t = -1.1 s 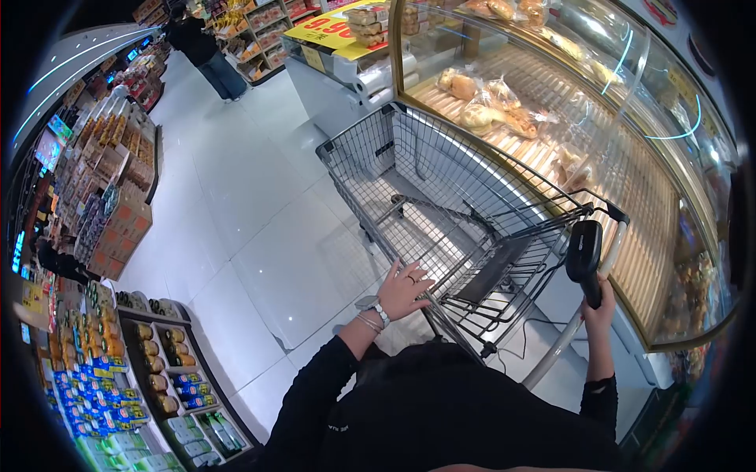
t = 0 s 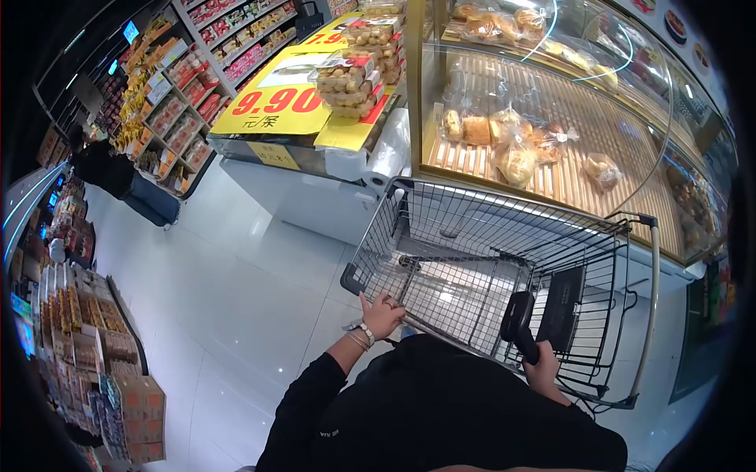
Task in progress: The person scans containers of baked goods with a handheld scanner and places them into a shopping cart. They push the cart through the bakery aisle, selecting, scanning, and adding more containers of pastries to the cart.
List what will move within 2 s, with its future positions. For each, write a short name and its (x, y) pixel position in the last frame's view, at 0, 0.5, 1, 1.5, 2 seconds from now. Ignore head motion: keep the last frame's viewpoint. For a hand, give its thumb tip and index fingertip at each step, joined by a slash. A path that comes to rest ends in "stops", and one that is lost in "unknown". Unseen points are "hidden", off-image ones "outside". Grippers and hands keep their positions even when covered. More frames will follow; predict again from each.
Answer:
metal wire shopping cart: (490, 277) (489, 273) (459, 257) (462, 242) (462, 242)
black handheld barcode scanner: (520, 326) (633, 385) outside (336, 77) (360, 47)
left hand: (397, 322)/(401, 316) (374, 302)/(384, 292) (334, 255)/(349, 252) (256, 138)/(266, 131) (289, 79)/(297, 80)
right hand: (529, 359)/(537, 350) (612, 413)/(619, 411) (507, 459)/(520, 463) (309, 110)/(334, 100) (342, 71)/(354, 71)

